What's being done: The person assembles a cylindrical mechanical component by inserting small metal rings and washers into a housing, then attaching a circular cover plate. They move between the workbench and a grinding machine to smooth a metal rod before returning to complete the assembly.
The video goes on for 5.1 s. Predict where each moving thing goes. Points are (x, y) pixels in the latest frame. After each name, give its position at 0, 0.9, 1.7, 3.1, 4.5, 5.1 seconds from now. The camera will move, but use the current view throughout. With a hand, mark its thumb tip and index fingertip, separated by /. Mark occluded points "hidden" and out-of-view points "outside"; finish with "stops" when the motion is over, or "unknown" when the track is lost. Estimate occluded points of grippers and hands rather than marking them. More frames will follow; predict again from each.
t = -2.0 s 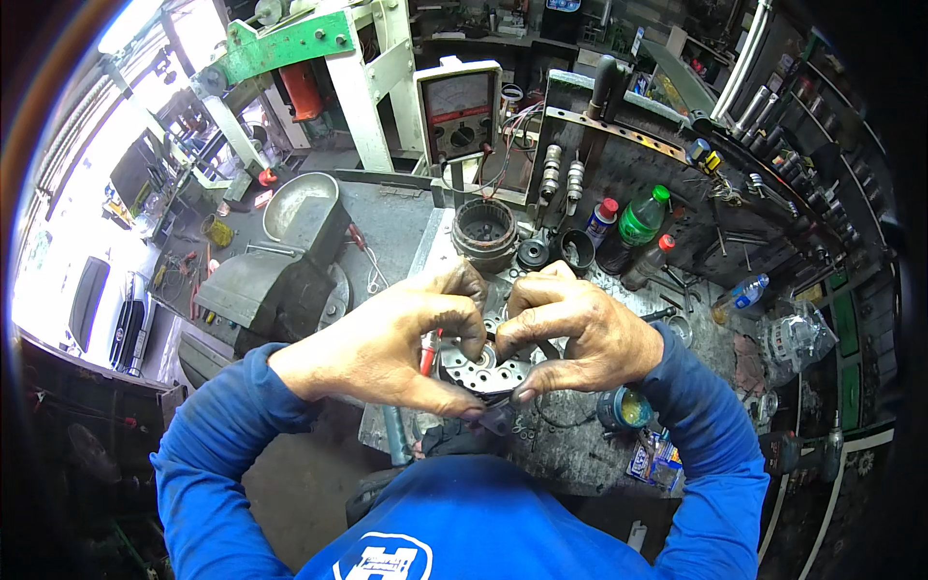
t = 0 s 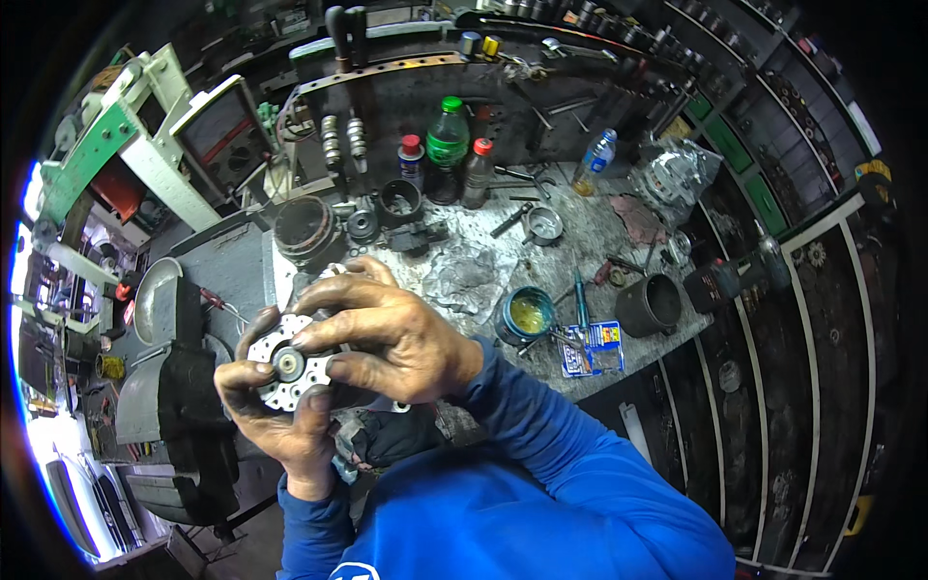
cylindrical starter motor with round end plate: (322, 370) (330, 364) (331, 362) (331, 360) (326, 360) (341, 352)
small dark tape measure: (470, 45) (470, 45) (470, 45) (371, 207) (328, 342) (312, 169)
left hand: (331, 391)/(266, 366) (302, 386)/(247, 367) (339, 375)/(280, 362) (354, 369)/(277, 342) (358, 367)/(266, 308) (365, 371)/(281, 309)
right hand: (333, 383)/(304, 346) (569, 311)/(577, 296) (463, 124)/(474, 92) (369, 206)/(335, 191) (343, 350)/(281, 346) (315, 205)/(249, 190)

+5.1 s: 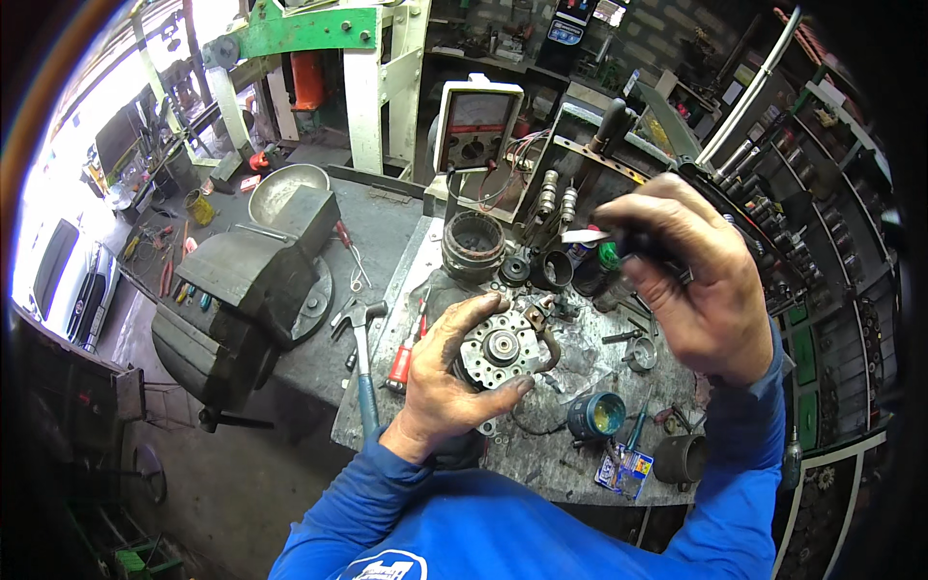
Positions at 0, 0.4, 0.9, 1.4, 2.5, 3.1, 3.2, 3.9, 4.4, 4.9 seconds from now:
cylindrical starter motor with round end plate: (497, 358) (483, 363) (467, 367) stops
small dark tape measure: (638, 244) (697, 272) (685, 188) stops
thin metal rod tool: hidden hidden hidden hidden hidden hidden hidden hidden (193, 257) (133, 323)
left hand: (521, 384)/(492, 297) (502, 393)/(457, 296) (446, 395)/(417, 313) (467, 415)/(433, 351) (450, 394)/(466, 380) (384, 480)/(373, 465) (341, 511)/(330, 490) outside (237, 579)/outside (129, 457)/(130, 454)
right hand: (629, 265)/(607, 225) (692, 269)/(702, 254) (682, 198)/(684, 183) (671, 228)/(684, 204) (547, 473)/(552, 456) (477, 494)/(477, 475) (451, 502)/(451, 482) (152, 408)/(150, 386) (196, 267)/(206, 263) (134, 318)/(136, 314)

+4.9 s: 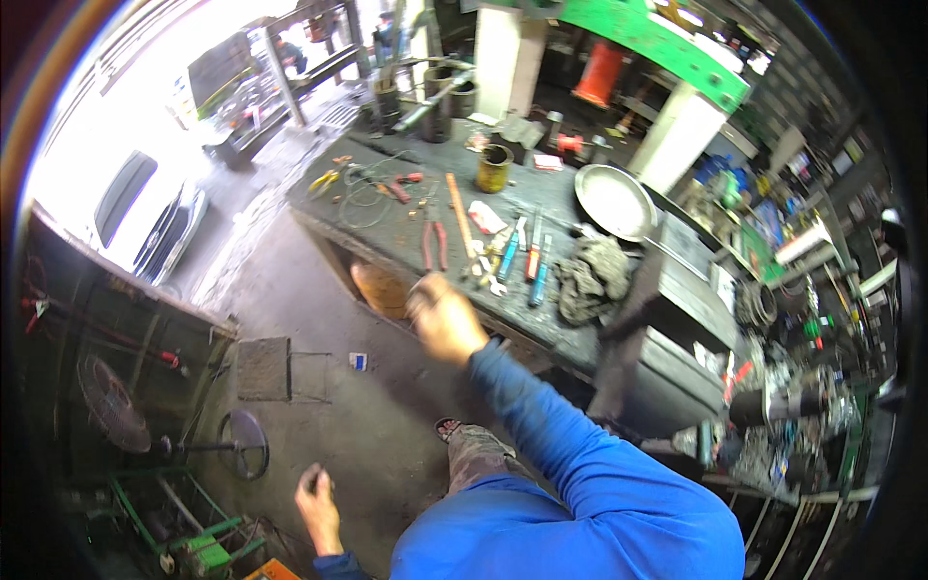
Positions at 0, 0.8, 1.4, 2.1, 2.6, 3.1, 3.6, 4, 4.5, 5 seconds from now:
cylindrical starter motor with round end plate: (776, 402) (776, 402) (791, 394) (782, 389) (788, 395) (788, 386) (790, 385) (791, 385) (797, 388) (804, 399)
thin metal rod tool: (413, 307) (728, 509) (808, 424) (812, 411) (811, 410) (811, 403) (801, 394) (796, 396) (795, 393) hidden
left hand: (325, 482)/(318, 473) (714, 447)/(698, 459) (814, 413)/(822, 403) (812, 406)/(807, 407) (814, 398)/(833, 380) (815, 393)/(824, 370) (812, 392)/(823, 367) (811, 393)/(821, 368) (814, 396)/(824, 372) (814, 415)/(821, 407)
right hand: (421, 302)/(421, 295) (721, 513)/(722, 507) (800, 437)/(802, 427) (810, 426)/(809, 416) (811, 422)/(807, 416) (809, 417)/(805, 412) (801, 407)/(800, 396) (797, 404)/(798, 395) (792, 400)/(797, 395) (790, 401)/(794, 396)

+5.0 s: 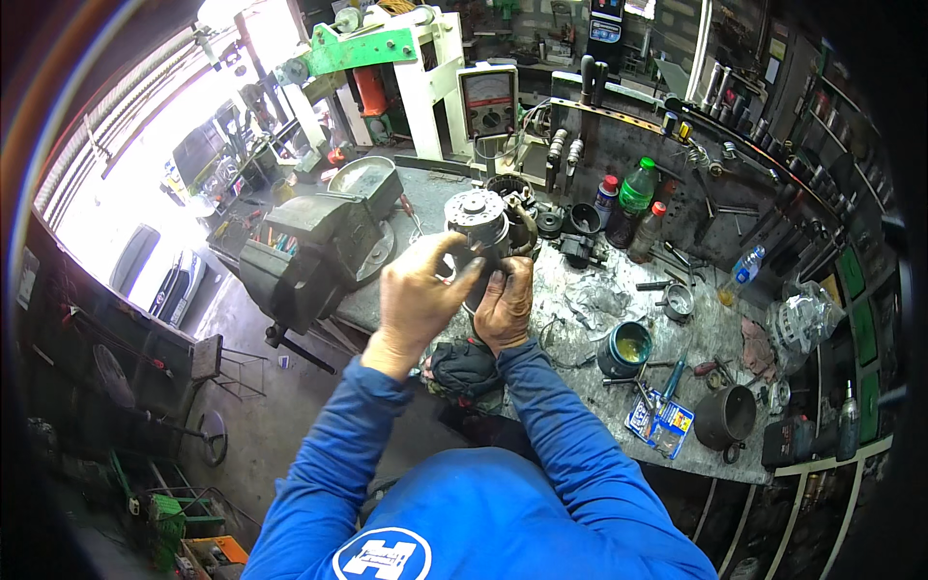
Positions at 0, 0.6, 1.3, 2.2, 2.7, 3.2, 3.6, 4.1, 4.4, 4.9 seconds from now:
cylindrical starter motor with round end plate: (477, 251) (482, 244) (486, 245) (479, 253) (482, 263) (480, 251) (478, 249) (484, 251) (482, 255) (500, 257)
thin metal rod tool: hidden hidden hidden hidden (553, 266) (484, 180) (494, 172) (497, 175) (479, 183) (486, 349)
left hand: (476, 260)/(465, 238) (477, 244)/(467, 238) (477, 237)/(467, 236) (467, 234)/(465, 191) (479, 240)/(436, 201) (479, 237)/(470, 227) (482, 234)/(473, 227) (479, 238)/(469, 225) (483, 240)/(459, 213) (479, 179)/(506, 195)
right hand: (494, 272)/(499, 262) (488, 275)/(493, 263) (489, 274)/(493, 262) (496, 272)/(499, 261) (542, 268)/(550, 251) (492, 219)/(482, 188) (492, 218)/(486, 192) (491, 223)/(489, 193) (493, 224)/(482, 177) (476, 352)/(484, 345)

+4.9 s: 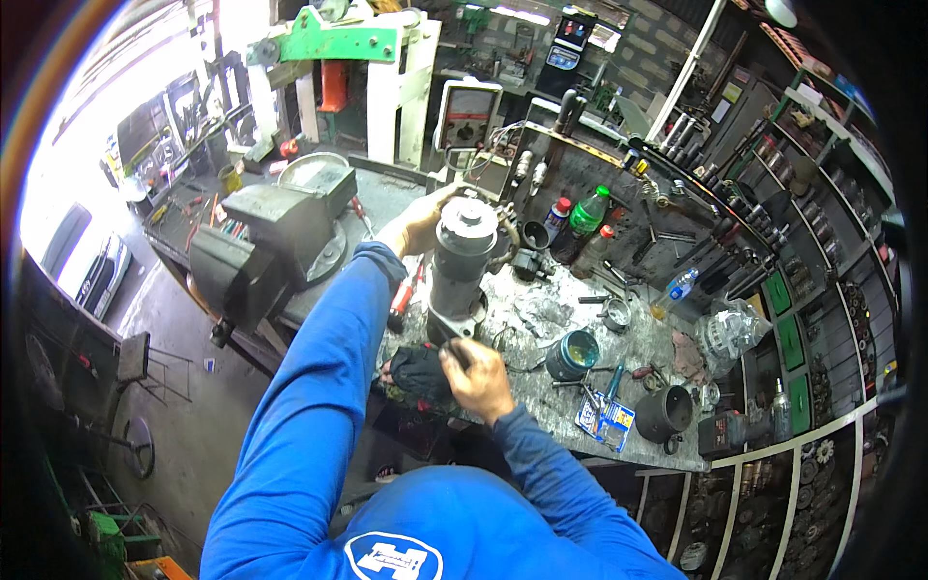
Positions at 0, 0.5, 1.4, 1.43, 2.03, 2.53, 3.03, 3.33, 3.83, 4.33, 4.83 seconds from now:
cylindrical starter motor with round end plate: (461, 265) (443, 273) (457, 264) (457, 263) (481, 267) (479, 266) (474, 271) (475, 270) (476, 270) (473, 268) (472, 261)
thin metal rod tool: (455, 352) (512, 429) (501, 393) (501, 384) (502, 278) (507, 273) (517, 290) (511, 287) (497, 271) (499, 267) (495, 262)
left hand: (449, 189)/(472, 207) (433, 216)/(438, 236) (393, 233)/(411, 238) (382, 241)/(400, 243) (486, 251)/(466, 231) (476, 254)/(470, 232) (475, 253)/(496, 227) (475, 251)/(483, 239) (482, 252)/(481, 237) (517, 210)/(525, 210) (525, 198)/(512, 212)
right hand: (447, 355)/(452, 349) (504, 440)/(506, 442) (501, 410)/(502, 406) (502, 400)/(501, 397) (503, 291)/(500, 278) (508, 296)/(503, 287) (516, 305)/(515, 294) (509, 306)/(510, 296) (500, 289)/(497, 286) (498, 276)/(496, 280) (491, 278)/(491, 273)

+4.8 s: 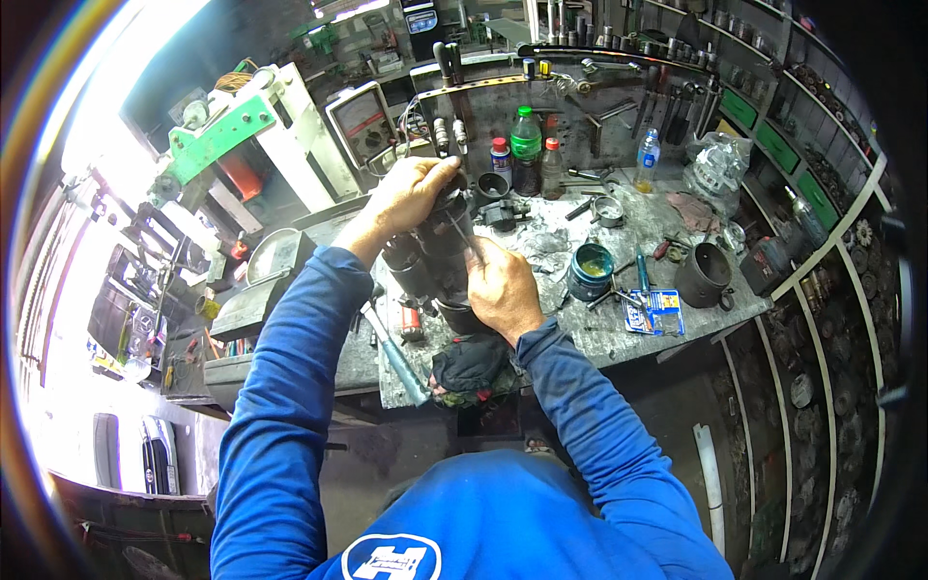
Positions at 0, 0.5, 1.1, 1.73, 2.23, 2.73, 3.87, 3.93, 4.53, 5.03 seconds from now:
cylindrical starter motor with round end plate: (444, 246) (441, 244) (441, 246) (442, 234) (444, 232) (443, 226) (441, 237) (441, 236) (444, 243) (449, 248)
thin metal rod tool: (464, 235) (463, 240) hidden hidden hidden hidden hidden hidden hidden (492, 265)
left hand: (453, 162)/(452, 182) (460, 186)/(457, 187) (459, 179)/(461, 182) (451, 236)/(440, 225) (439, 223)/(427, 226) (439, 220)/(428, 226) (440, 219)/(409, 197) (440, 217)/(412, 176) (428, 222)/(436, 172) (433, 220)/(438, 167)
right hand: (469, 252)/(467, 246) (463, 255)/(465, 241) (459, 250)/(467, 237) (459, 250)/(468, 237) (452, 255)/(461, 242) (451, 256)/(457, 243) (455, 255)/(460, 239) (456, 255)/(460, 239) (459, 253)/(464, 236) (496, 280)/(500, 274)

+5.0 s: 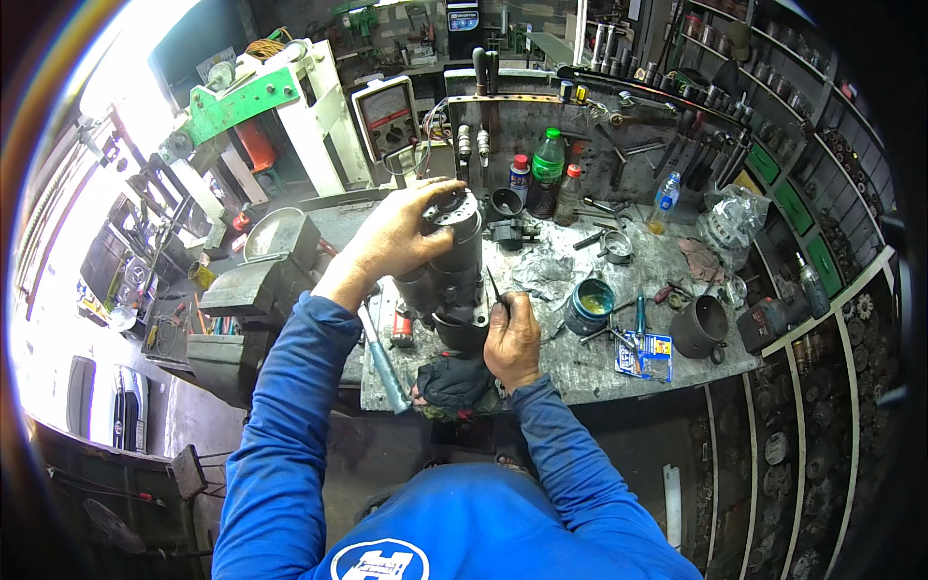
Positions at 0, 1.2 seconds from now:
cylindrical starter motor with round end plate: (455, 265) (468, 245)
thin metal rod tool: (494, 287) (494, 183)
left hand: (443, 234)/(458, 179) (456, 231)/(450, 226)
right hand: (496, 303)/(501, 298) (471, 221)/(469, 180)

